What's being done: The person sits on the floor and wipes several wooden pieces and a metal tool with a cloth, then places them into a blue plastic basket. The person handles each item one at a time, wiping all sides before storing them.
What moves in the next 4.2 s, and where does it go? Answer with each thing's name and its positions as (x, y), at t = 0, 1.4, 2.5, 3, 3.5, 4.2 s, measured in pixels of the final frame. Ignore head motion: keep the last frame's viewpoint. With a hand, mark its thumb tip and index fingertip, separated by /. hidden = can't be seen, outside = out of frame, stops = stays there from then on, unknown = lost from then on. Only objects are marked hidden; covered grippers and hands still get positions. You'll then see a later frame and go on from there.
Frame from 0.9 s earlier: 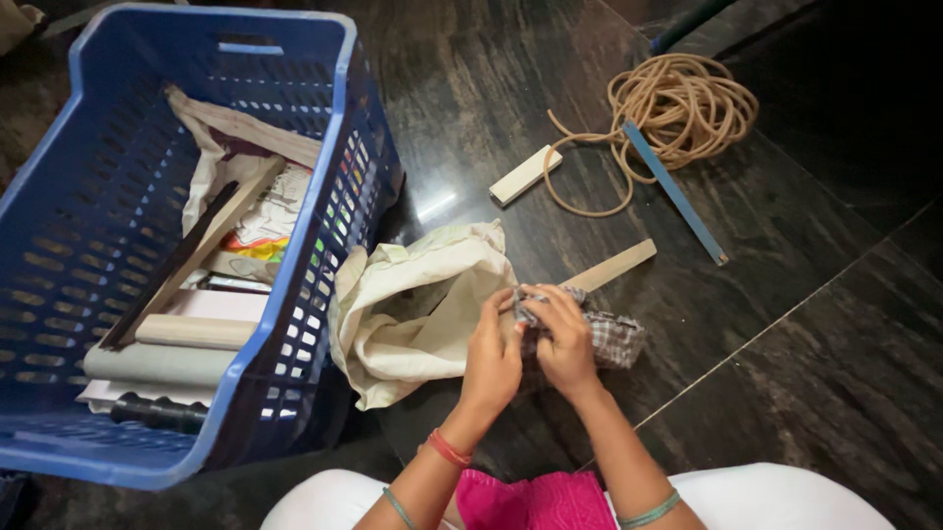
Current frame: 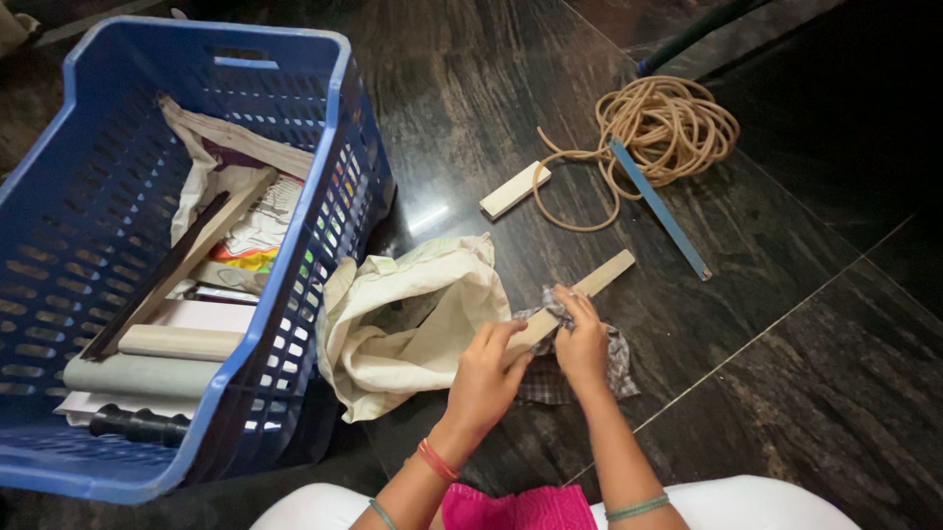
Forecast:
long flat wooden stick: (560, 308) (571, 308) (519, 311) (544, 304) (576, 326) (551, 322)
gray checkered cloth: (578, 353) (558, 365) (548, 340) (541, 343) (561, 357) (515, 366)
left hand: (528, 356)/(523, 323) (523, 343)/(526, 314) (500, 315)/(498, 286) (432, 303)/(500, 284) (457, 300)/(526, 306) (447, 297)/(499, 307)
right hand: (572, 326)/(559, 290) (589, 329)/(564, 295) (583, 330)/(576, 287) (567, 344)/(527, 296) (516, 366)/(481, 327) (540, 355)/(501, 316)

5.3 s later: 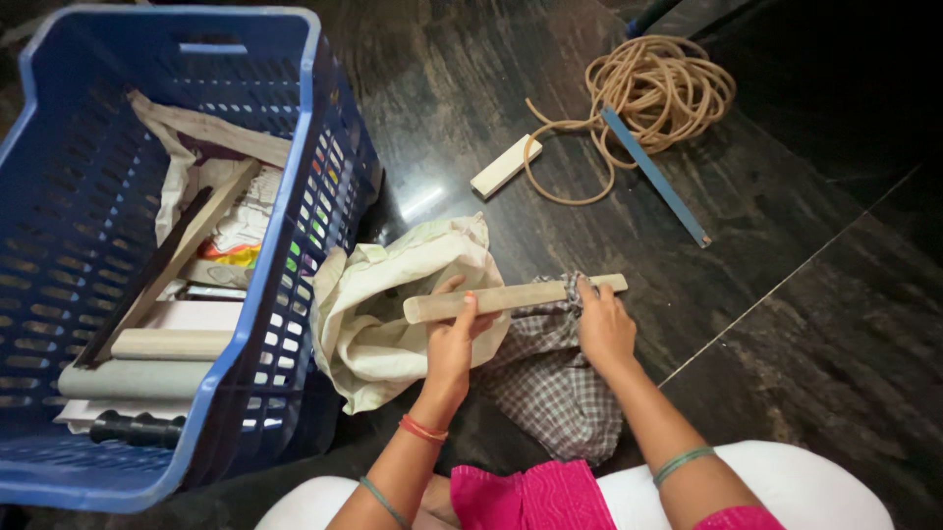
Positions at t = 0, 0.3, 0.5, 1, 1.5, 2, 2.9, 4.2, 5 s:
long flat wooden stick: (516, 297) (517, 299) (505, 295) (491, 292) (491, 293) (486, 296) (502, 299) stops
gray checkered cloth: (553, 375) (546, 376) (536, 370) (564, 362) (573, 358) (572, 357) (554, 361) (561, 362) (566, 359)
left hand: (469, 294)/(463, 277) (490, 305)/(465, 276) (478, 298)/(471, 284) (461, 293)/(449, 280) (465, 295)/(448, 278) (470, 298)/(454, 281) (497, 313)/(495, 299) (435, 290)/(455, 285) (448, 288)/(457, 284)
right hand: (592, 310)/(582, 277) (573, 318)/(561, 280) (551, 324)/(534, 286) (596, 288)/(619, 256) (608, 306)/(620, 263) (601, 308)/(603, 258) (578, 304)/(583, 254) (555, 314)/(553, 262) (562, 299)/(552, 272)

